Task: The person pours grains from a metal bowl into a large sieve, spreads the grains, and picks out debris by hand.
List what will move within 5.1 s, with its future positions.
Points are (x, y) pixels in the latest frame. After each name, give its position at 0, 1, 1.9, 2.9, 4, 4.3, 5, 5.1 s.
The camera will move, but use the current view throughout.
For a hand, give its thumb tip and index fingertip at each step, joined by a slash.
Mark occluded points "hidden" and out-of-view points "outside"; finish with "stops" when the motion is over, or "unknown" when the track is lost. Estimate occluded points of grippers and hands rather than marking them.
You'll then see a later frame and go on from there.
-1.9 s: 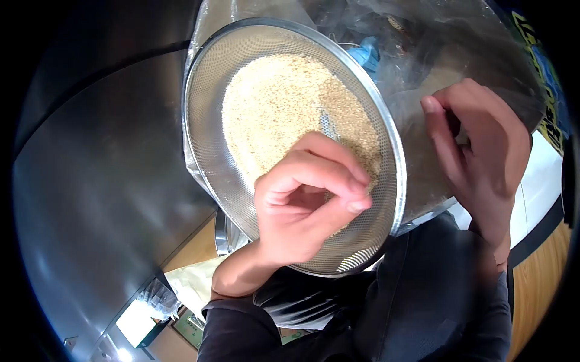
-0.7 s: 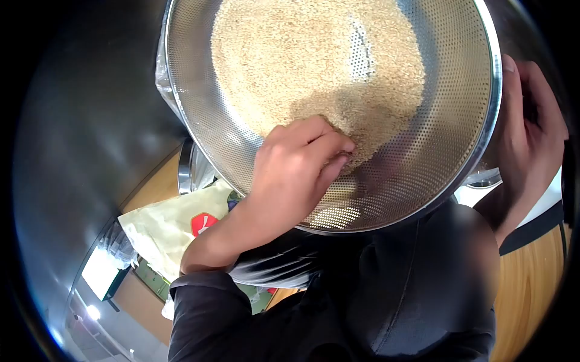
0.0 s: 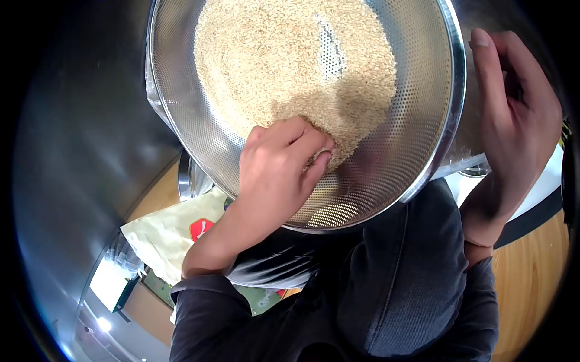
left hand: (320, 154)/(322, 148) (314, 153)/(314, 149) (397, 125)/(382, 101) (307, 152)/(307, 142) (284, 142)/(283, 137) stops
right hand: (478, 42)/(482, 45) (469, 46)/(472, 44) (497, 35)/(491, 43) (449, 134)/(423, 94) (381, 100)/(358, 90) (372, 101)/(350, 92) (351, 102)/(333, 93) (347, 102)/(333, 94)

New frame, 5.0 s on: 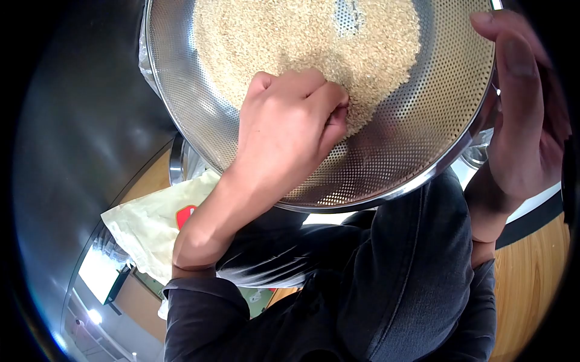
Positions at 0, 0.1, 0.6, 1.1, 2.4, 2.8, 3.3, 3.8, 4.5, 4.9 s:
left hand: (335, 112)/(336, 102) (337, 113)/(340, 102) (303, 112)/(300, 109) outside (361, 272)/(357, 263) (349, 252)/(350, 244) (369, 250)/(370, 239) (375, 248)/(386, 228) (334, 262)/(362, 238) (351, 257)/(375, 224)
right hand: (495, 48)/(470, 33) (494, 46)/(471, 33) (490, 55)/(475, 43) (512, 86)/(513, 94) (307, 117)/(304, 101) (321, 100)/(325, 86) (323, 101)/(329, 89) (287, 63)/(305, 49) (292, 79)/(294, 67) (300, 79)/(298, 64)

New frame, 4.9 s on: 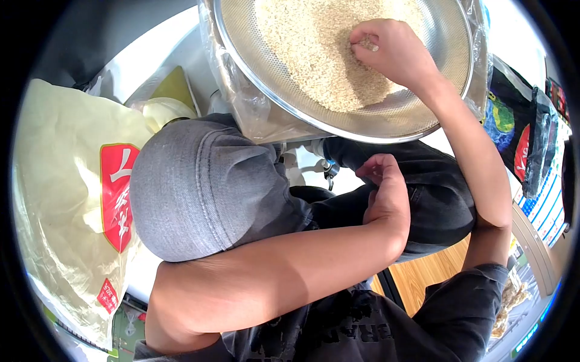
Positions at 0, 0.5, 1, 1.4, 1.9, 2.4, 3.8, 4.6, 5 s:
pile of pale grains: (335, 38) (335, 38) (335, 38) (335, 38) (335, 38) (336, 34) (337, 29) (332, 18) (335, 23)
left hand: (337, 211)/(359, 175) (356, 209)/(359, 188) (402, 140)/(397, 116) (397, 146)/(401, 114) (400, 141)/(405, 109) (393, 142)/(404, 111) stops
right hand: (360, 49)/(356, 39) (359, 44)/(357, 38) (415, 48)/(410, 47) (490, 85)/(489, 80) (470, 59)/(457, 53) (406, 69)/(398, 75) (390, 17)/(375, 11) (334, 35)/(315, 34) (351, 67)/(336, 74)

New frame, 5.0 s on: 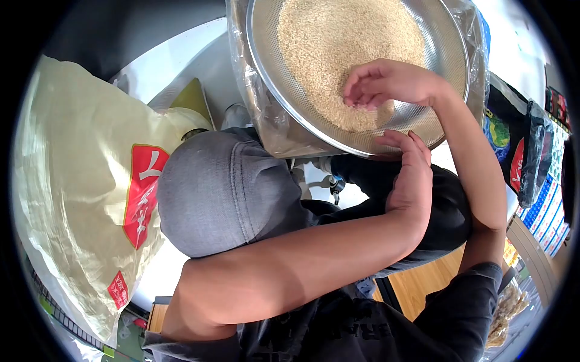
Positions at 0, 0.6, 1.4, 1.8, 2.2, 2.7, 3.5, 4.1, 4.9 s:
left hand: (396, 163)/(406, 134) (394, 166)/(405, 141) (394, 164)/(401, 140) (397, 165)/(400, 142) (400, 164)/(396, 144) (394, 169)/(401, 144) (397, 163)/(408, 134) stops
right hand: (359, 91)/(345, 97) (335, 84)/(314, 83) (325, 91)/(316, 85) (329, 91)/(321, 82) (328, 91)/(323, 82) (329, 93)/(327, 83) (407, 67)/(403, 65) (485, 102)/(479, 97) (376, 105)/(362, 101)

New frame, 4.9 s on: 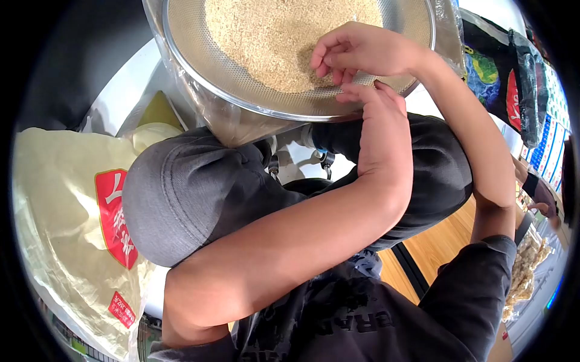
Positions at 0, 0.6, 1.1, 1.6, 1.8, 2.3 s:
right hand: (326, 63)/(311, 64) (326, 65)/(312, 64) (324, 74)/(316, 72) (322, 79)/(316, 76) (320, 78)/(316, 75) (321, 75)/(316, 75)

